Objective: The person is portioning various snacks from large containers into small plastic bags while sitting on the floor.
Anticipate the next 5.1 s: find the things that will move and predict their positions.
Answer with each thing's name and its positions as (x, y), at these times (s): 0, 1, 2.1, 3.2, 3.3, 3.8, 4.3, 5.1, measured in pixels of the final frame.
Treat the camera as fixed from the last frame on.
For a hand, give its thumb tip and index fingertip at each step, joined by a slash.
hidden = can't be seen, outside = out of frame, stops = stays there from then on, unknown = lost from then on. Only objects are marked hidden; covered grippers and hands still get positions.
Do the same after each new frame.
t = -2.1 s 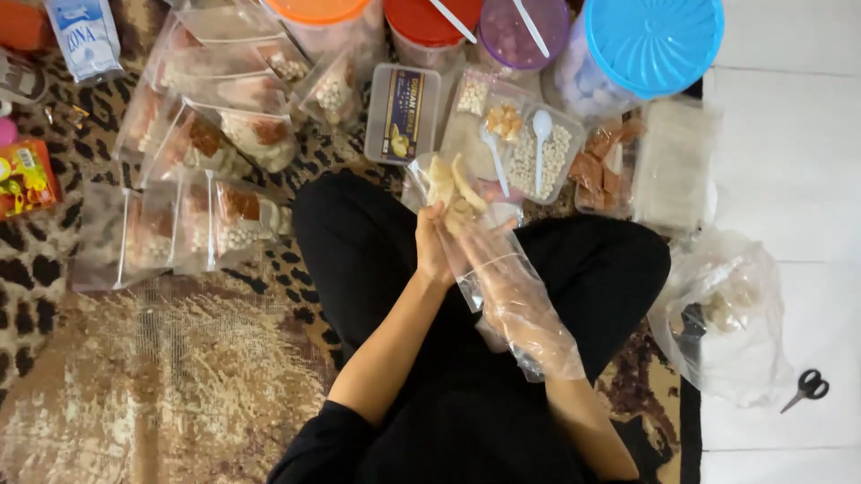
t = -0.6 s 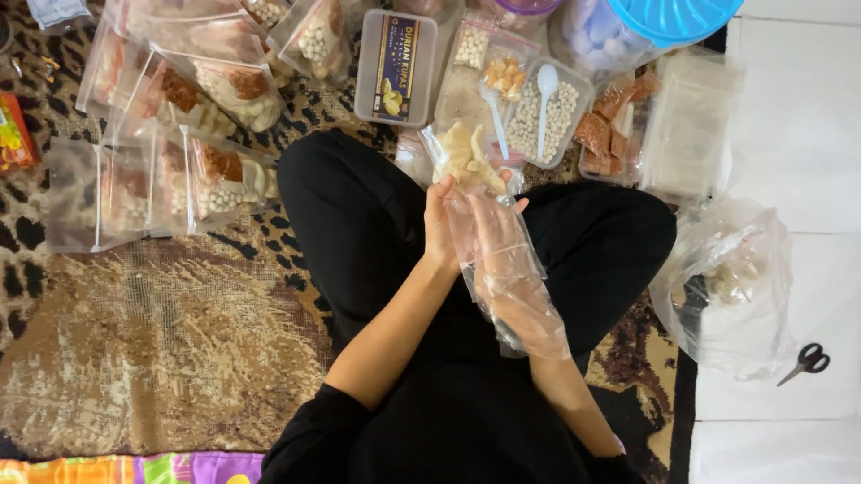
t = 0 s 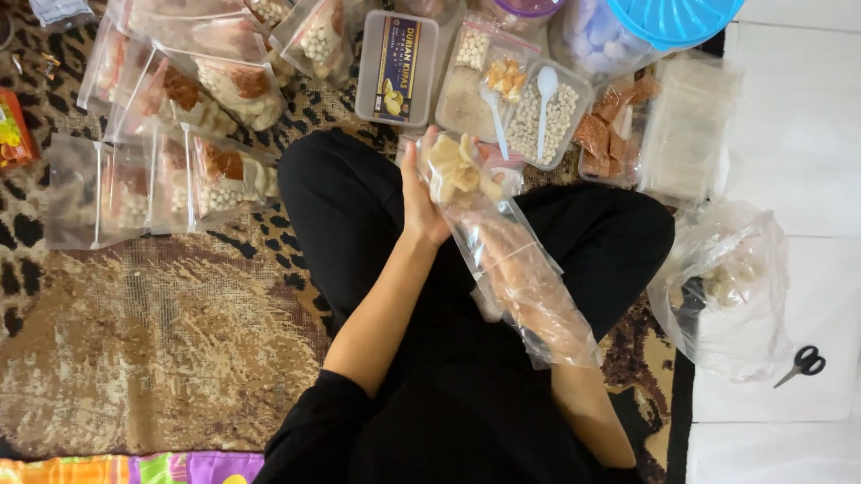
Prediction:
clear zip bag with pale crackers: (471, 204) (474, 204) (415, 123) (420, 109) (424, 110) (428, 117) (436, 121) (405, 96)
left hand: (409, 141)/(440, 127) (427, 141)/(477, 144) (335, 78)/(393, 69) (344, 59)/(400, 58) (347, 62)/(400, 59) (358, 62)/(412, 68) (372, 66)/(421, 71) (347, 43)/(386, 48)
right hand: (491, 254)/(483, 231) (476, 263)/(460, 229) outside unknown

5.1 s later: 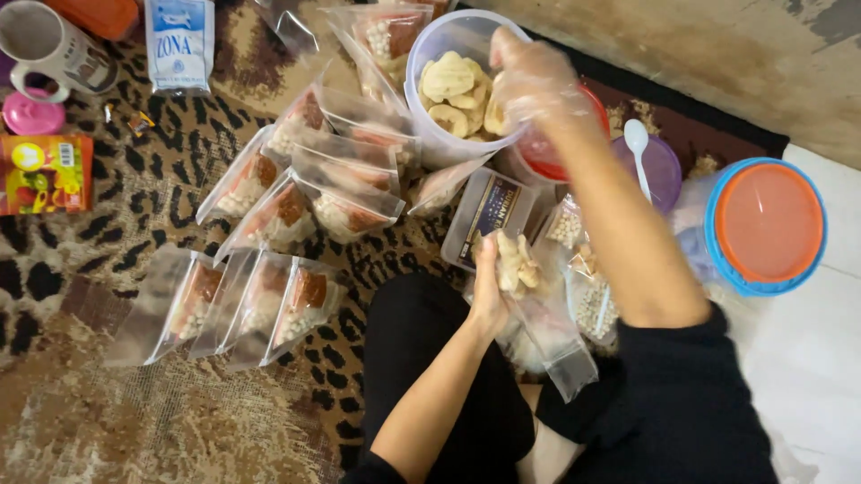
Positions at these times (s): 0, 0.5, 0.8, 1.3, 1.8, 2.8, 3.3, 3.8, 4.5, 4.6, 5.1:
clear zip bag with pale crackers: (534, 302) (528, 301) (530, 300) (530, 328) (550, 390) (539, 367) (522, 353) (532, 349) (539, 345) (530, 340) (530, 336)
round orange lid: (770, 222) (770, 222) (770, 222) (770, 222) (770, 222) (770, 222) (770, 222) (757, 215) (758, 228) (751, 230) (753, 238)
large round pale cracker: (500, 108) (529, 119) (640, 269) (616, 445) (567, 442) (547, 389) (523, 358) (532, 352) (538, 350) (530, 343) (528, 342)
left hand: (489, 236)/(522, 248) (478, 238)/(517, 244) (473, 240)/(515, 245) (474, 273)/(518, 277) (495, 305)/(542, 301) (501, 305)/(540, 298) (491, 300)/(533, 294) (501, 291)/(539, 285) (514, 291)/(542, 280) (507, 286)/(530, 275) (498, 285)/(526, 281)
right hand: (515, 99)/(496, 68) (562, 138)/(566, 90) (659, 290)/(669, 253) (632, 465)/(632, 462) (593, 478)/(571, 449) (556, 448)/(543, 423) outside/(636, 482) (725, 266)/(752, 248) (748, 276)/(746, 279) (731, 277)/(742, 279) (727, 275)/(746, 242)

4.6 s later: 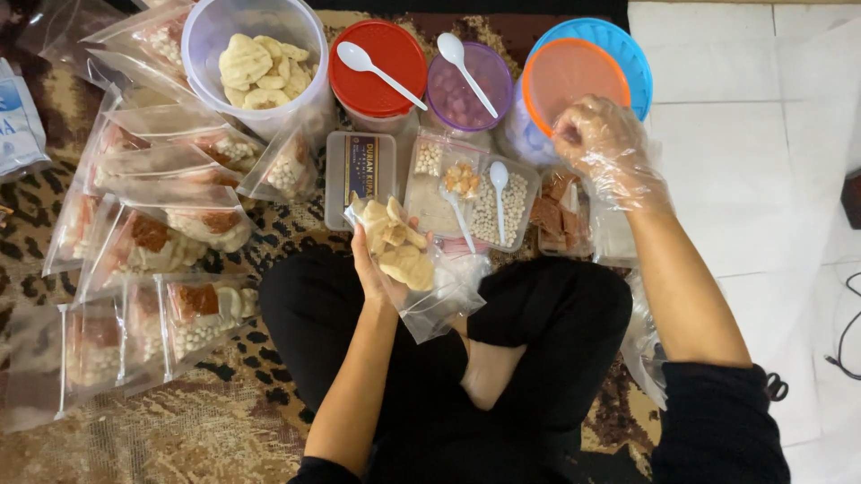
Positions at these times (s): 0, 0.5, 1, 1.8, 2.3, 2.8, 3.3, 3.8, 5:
clear zip bag with pale crackers: (406, 265) (407, 262) (396, 263) (397, 261) (403, 268) (439, 317) (453, 317) (450, 321) (447, 314)
round orange lid: (576, 90) (563, 95) (296, 34) (245, 51) (258, 81) stops
large round pale cracker: (408, 268) (407, 268) (393, 268) (395, 266) (404, 272) (437, 321) (448, 318) (446, 321) (442, 313)
left hand: (357, 223)/(390, 208) (355, 227)/(389, 215) (346, 225)/(376, 212) (350, 223)/(381, 209) (354, 231)/(392, 218) (388, 271)/(430, 253) (408, 277)/(446, 261) (406, 277)/(438, 256) (405, 274)/(433, 254)
right hand: (558, 138)/(566, 135) (541, 136)/(533, 99) (305, 91)/(267, 64) (306, 77)/(225, 76) (473, 336)/(441, 343) (471, 384)/(444, 365) (465, 376)/(440, 350) (481, 380)/(454, 362) (465, 385)/(438, 368)

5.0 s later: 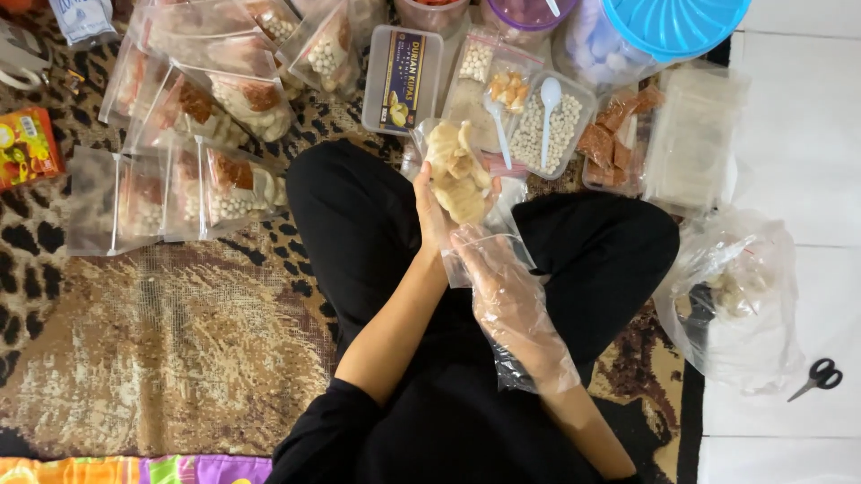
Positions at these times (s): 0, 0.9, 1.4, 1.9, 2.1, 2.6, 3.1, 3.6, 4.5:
clear zip bag with pale crackers: (465, 199) (468, 195) (458, 190) (421, 157) (417, 149) (423, 150) (430, 159) (456, 188) (464, 203)
large round pale cracker: (460, 198) (463, 193) (454, 187) (415, 158) (415, 155) (419, 155) (422, 162) (450, 189) (454, 197)
small packet of orange snacks: (509, 90) (509, 90) (509, 90) (509, 90) (509, 90) (513, 93) (557, 166) (505, 245) (476, 216)
left hand: (429, 158)/(461, 148) (428, 147)/(464, 143) (415, 144)/(453, 139) (362, 119)/(410, 115) (357, 119)/(405, 112) (356, 115)/(410, 109) (361, 124)/(417, 114) (394, 145)/(455, 136) (421, 153)/(471, 143)
right hand: (472, 264)/(446, 238) (468, 264)/(445, 226) (448, 271)/(449, 232) (542, 113)/(547, 97) (514, 74)/(547, 41) (534, 66)/(544, 61) (592, 187)/(591, 185) (526, 285)/(510, 279) (498, 271)/(480, 248)

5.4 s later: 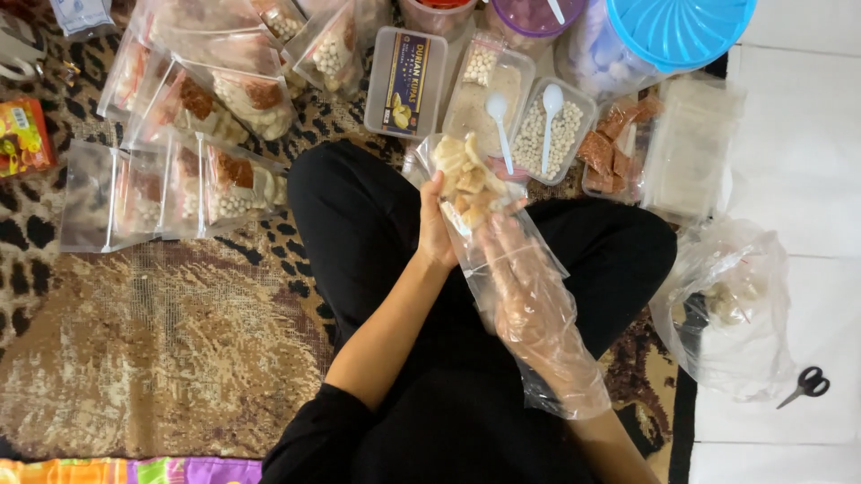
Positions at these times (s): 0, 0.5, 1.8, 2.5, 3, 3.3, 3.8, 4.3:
left hand: (441, 163)/(484, 162) (438, 152)/(480, 155) (439, 152)/(476, 151) (440, 159)/(485, 152) (455, 148)/(490, 163) (447, 157)/(485, 163) (450, 168)/(495, 168) (458, 161)/(489, 179)
right hand: (514, 266)/(477, 229) (480, 265)/(490, 225) (486, 268)/(491, 223) (486, 277)/(483, 243) (491, 275)/(503, 237) (482, 266)/(500, 217) (481, 269)/(488, 231) (456, 275)/(476, 215)

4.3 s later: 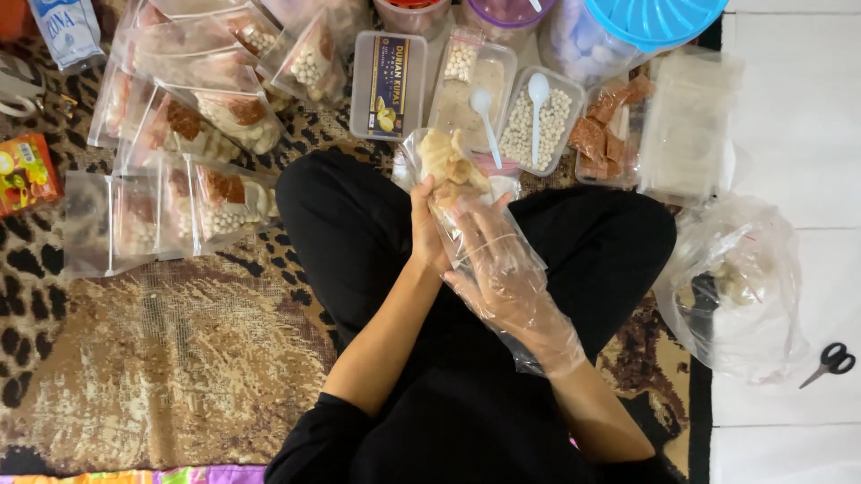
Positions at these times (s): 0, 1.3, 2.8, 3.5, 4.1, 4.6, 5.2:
clear zip bag with pale crackers: (468, 203) (467, 203) (471, 206) (498, 192) (496, 242) (494, 241) (481, 225)
large round pale cracker: hidden hidden hidden (501, 195) (498, 241) (493, 243) (480, 228)
left hand: (432, 160)/(466, 177) (439, 169)/(473, 160) (443, 179)/(465, 190) (435, 182)/(424, 169) (494, 276)/(515, 239) (496, 272)/(508, 223) (489, 258)/(495, 198)
right hand: (440, 275)/(452, 214) (455, 285)/(456, 234) (446, 270)/(449, 210) (565, 198)/(545, 198) (513, 174)/(521, 205) (509, 218)/(505, 211) (502, 162)/(505, 167)

